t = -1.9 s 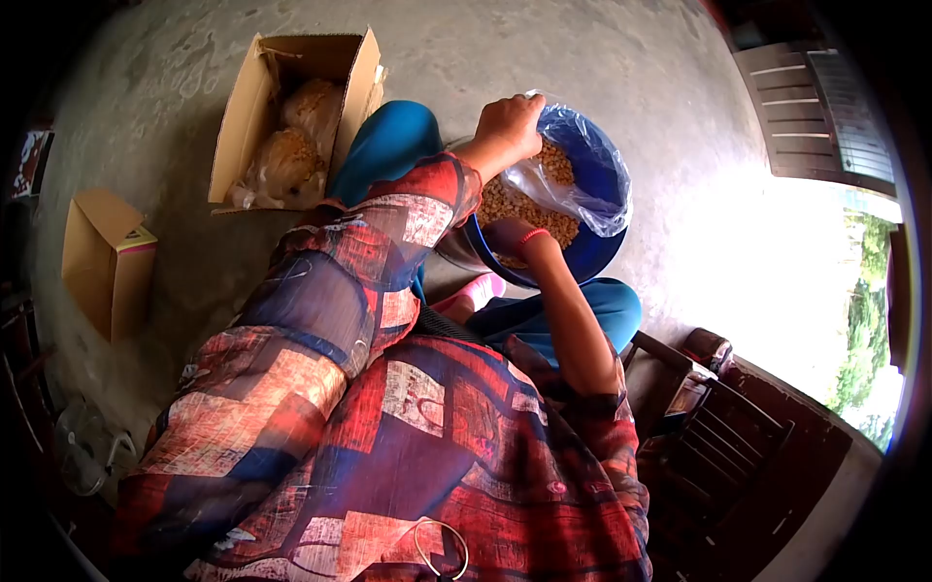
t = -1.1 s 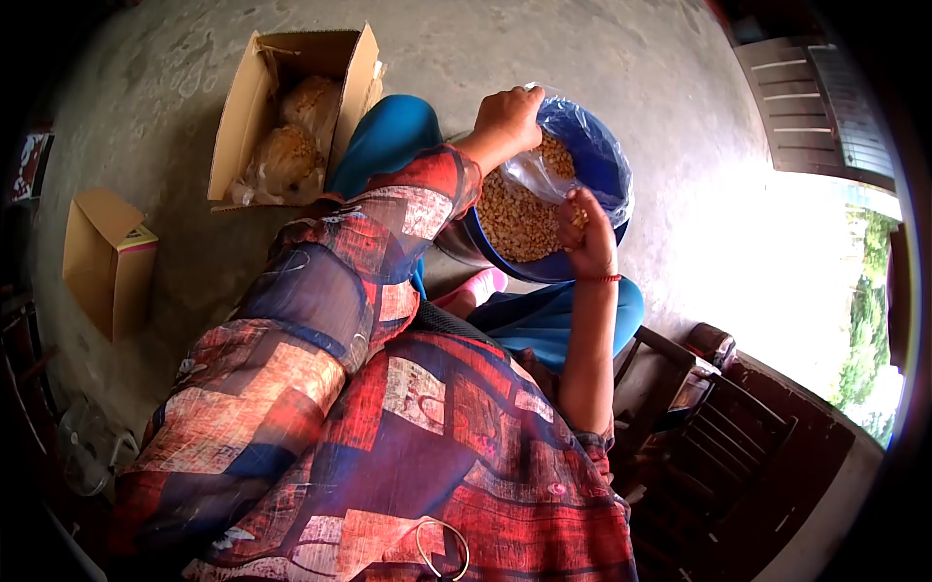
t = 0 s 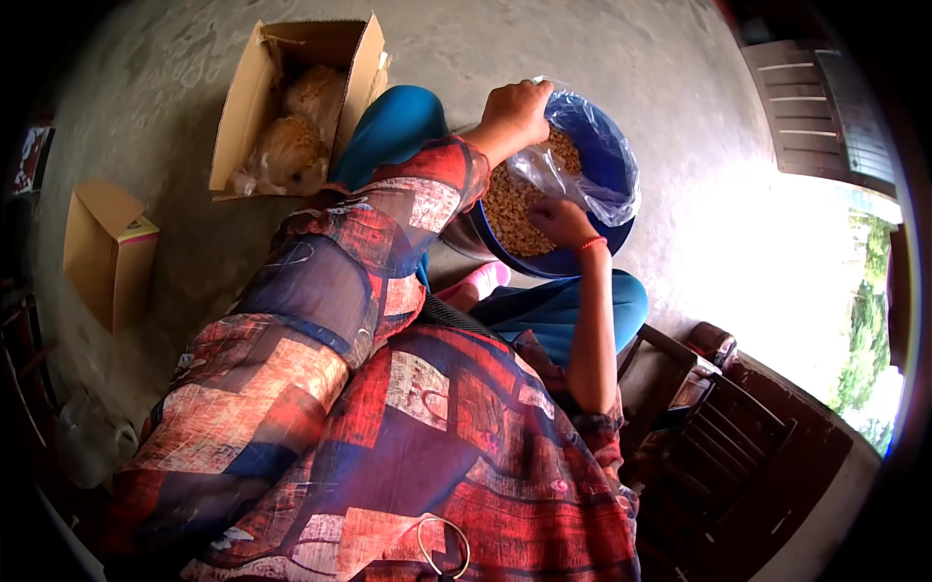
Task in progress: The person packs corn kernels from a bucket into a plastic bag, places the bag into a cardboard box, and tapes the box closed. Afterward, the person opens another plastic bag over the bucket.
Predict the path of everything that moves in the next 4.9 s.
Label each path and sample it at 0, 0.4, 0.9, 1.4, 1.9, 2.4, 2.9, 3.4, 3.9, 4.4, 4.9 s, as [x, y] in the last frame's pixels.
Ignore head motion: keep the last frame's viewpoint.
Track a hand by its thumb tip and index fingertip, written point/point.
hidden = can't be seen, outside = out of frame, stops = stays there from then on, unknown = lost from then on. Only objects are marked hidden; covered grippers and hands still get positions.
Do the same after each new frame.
right hand: [531, 216]/[532, 214] [503, 235]/[503, 228] [527, 205]/[516, 207] [620, 151]/[604, 135] [511, 215]/[508, 203] [487, 230]/[492, 233] [536, 201]/[523, 203] [626, 163]/[619, 152] [526, 226]/[530, 221] [495, 230]/[493, 234] [544, 197]/[532, 202]

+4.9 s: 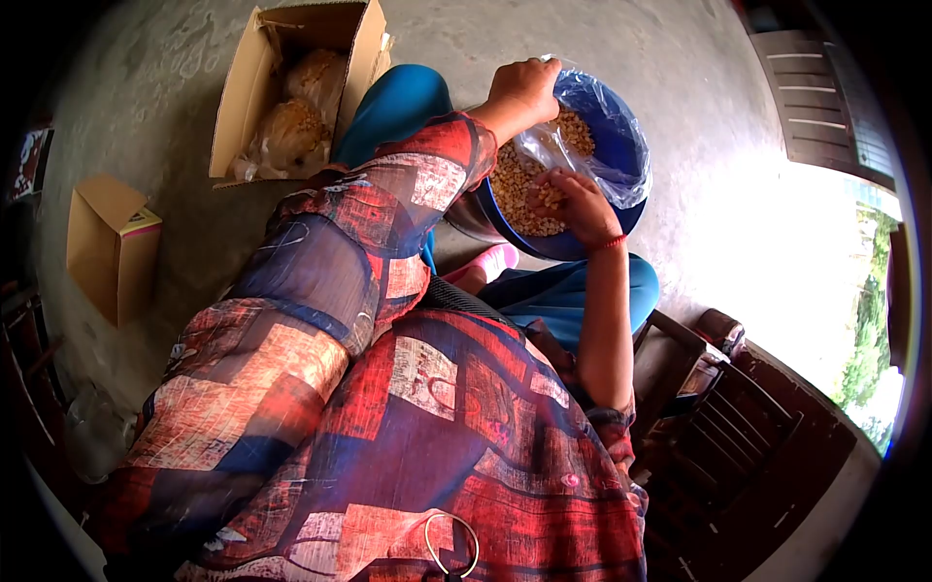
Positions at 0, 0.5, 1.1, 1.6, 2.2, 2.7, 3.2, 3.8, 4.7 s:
clear plastic bag: [581, 137] [573, 136] [583, 138] [583, 136] [581, 137] [582, 136] [573, 140] [574, 138] [546, 188]
left hand: [549, 96]/[549, 72] [548, 96]/[549, 72] [544, 97]/[552, 70] [545, 98]/[560, 46] [546, 97]/[557, 53] [546, 96]/[558, 55] [546, 95]/[557, 57] [545, 99]/[559, 55] [451, 180]/[506, 170]
right hand: [554, 177]/[542, 182] [599, 164]/[591, 159] [552, 210]/[554, 208] [552, 213]/[553, 208] [493, 196]/[479, 179] [516, 211]/[511, 210] [618, 127]/[602, 116] [631, 172]/[639, 168] [606, 264]/[604, 258]

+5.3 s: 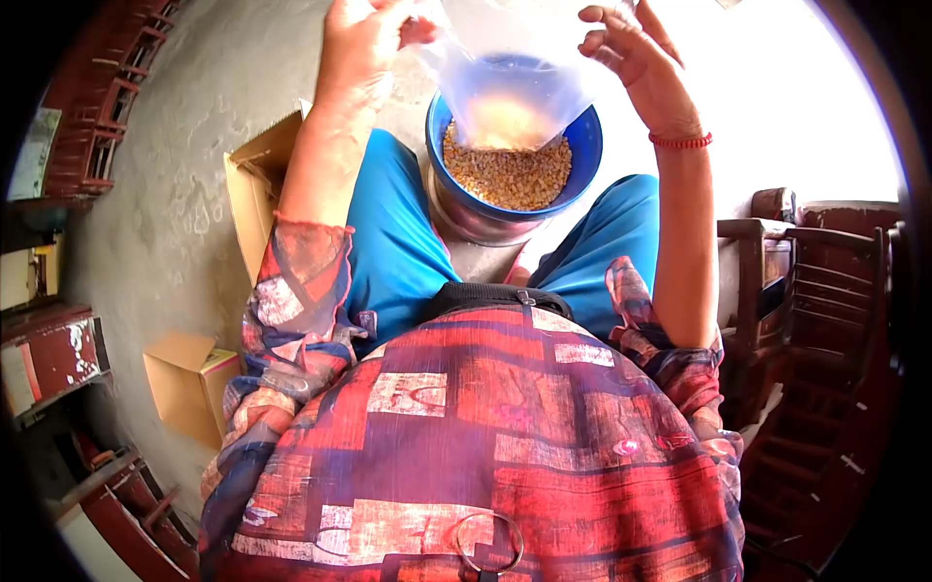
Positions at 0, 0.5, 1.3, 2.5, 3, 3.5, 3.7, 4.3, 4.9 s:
clear plastic bag: [505, 87] [499, 167] [522, 84] [512, 104] [512, 103] [519, 101] [521, 106] [516, 106] [513, 110]
left hand: outside [437, 178]/[435, 162] [430, 2]/outside [435, 77]/[446, 71] [426, 89]/[429, 93] [508, 57]/[497, 24] [480, 92]/[486, 45] [494, 85]/[478, 54] [468, 89]/[472, 45]
right hand: [620, 20]/outside [567, 165]/[560, 126] [597, 38]/[632, 4] [592, 98]/[588, 94] [594, 106]/[583, 88] [597, 111]/[585, 93] [599, 113]/[587, 90] [558, 116]/[551, 111] [571, 100]/[571, 93]

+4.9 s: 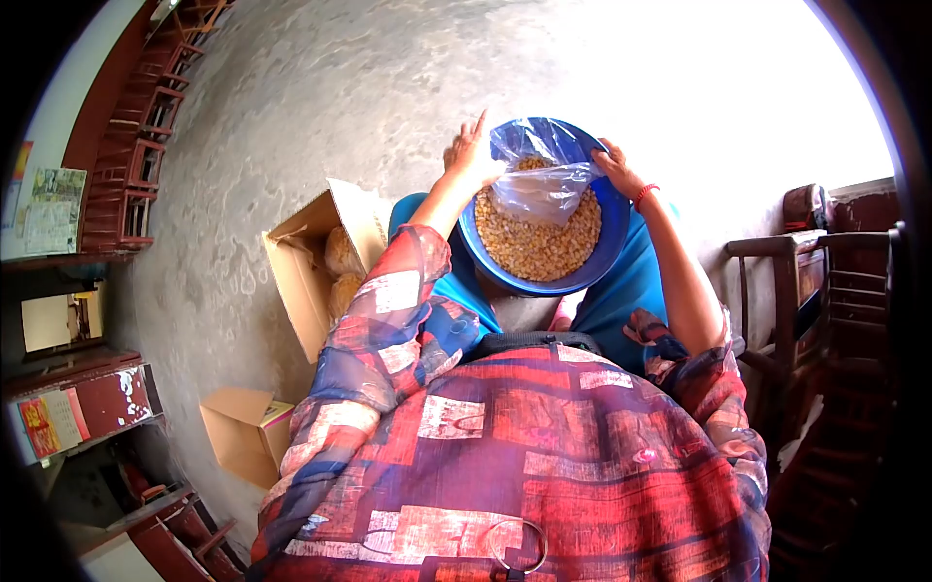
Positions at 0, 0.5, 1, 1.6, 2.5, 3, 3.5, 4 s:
left hand: [493, 160]/[491, 115] [523, 150]/[532, 140] [533, 214]/[525, 211] [558, 172]/[573, 151] [482, 136]/[475, 118] [492, 120]/[487, 125] [484, 123]/[484, 121] [502, 153]/[491, 128]
right hand: [592, 154]/[591, 144] [594, 152]/[593, 141] [597, 155]/[593, 141] [595, 156]/[594, 139] [596, 158]/[594, 141] [586, 144]/[587, 126] [585, 119]/[585, 119] [601, 143]/[597, 138]

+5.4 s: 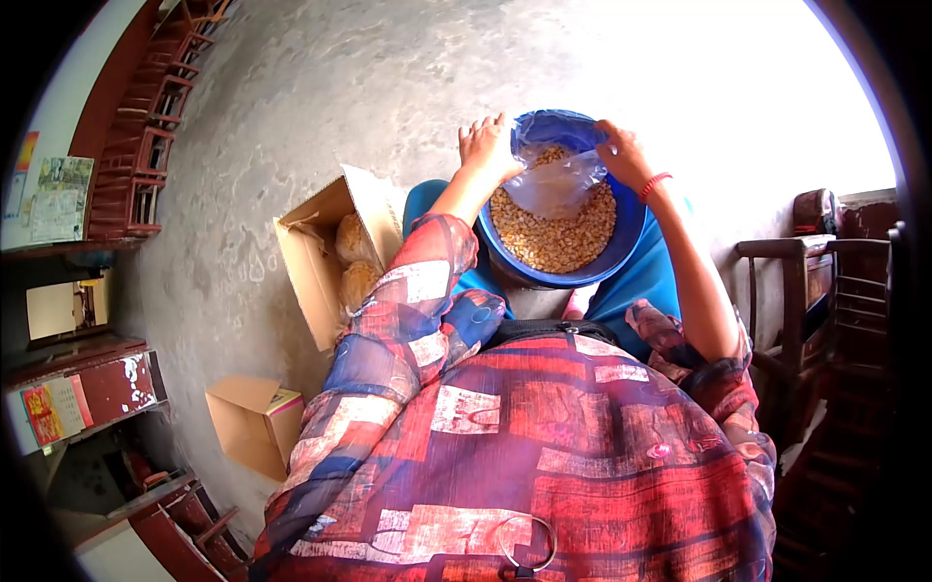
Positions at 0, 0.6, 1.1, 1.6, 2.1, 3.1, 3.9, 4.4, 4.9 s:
left hand: [517, 164]/[502, 117] [525, 167]/[522, 105] [524, 168]/[522, 106] [519, 162]/[527, 108] [516, 163]/[525, 109] stops
right hand: [600, 147]/[594, 125] [626, 150]/[625, 142] [603, 133]/[594, 115] [532, 169]/[521, 155] [548, 169]/[533, 141] [629, 143]/[627, 127] [552, 268]/[556, 263] [547, 232]/[545, 235] [551, 133]/[542, 125]

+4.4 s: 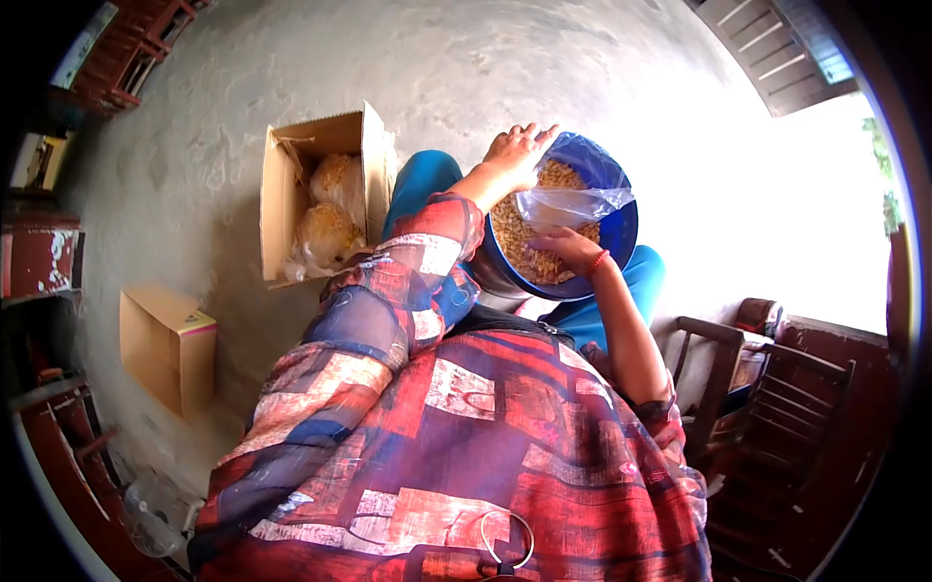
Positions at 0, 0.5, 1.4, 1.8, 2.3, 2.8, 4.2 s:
right hand: [534, 241]/[529, 244] [577, 158]/[571, 148] [515, 271]/[518, 270] [531, 239]/[524, 247] [601, 166]/[589, 166] [534, 228]/[524, 230] [569, 183]/[556, 191]

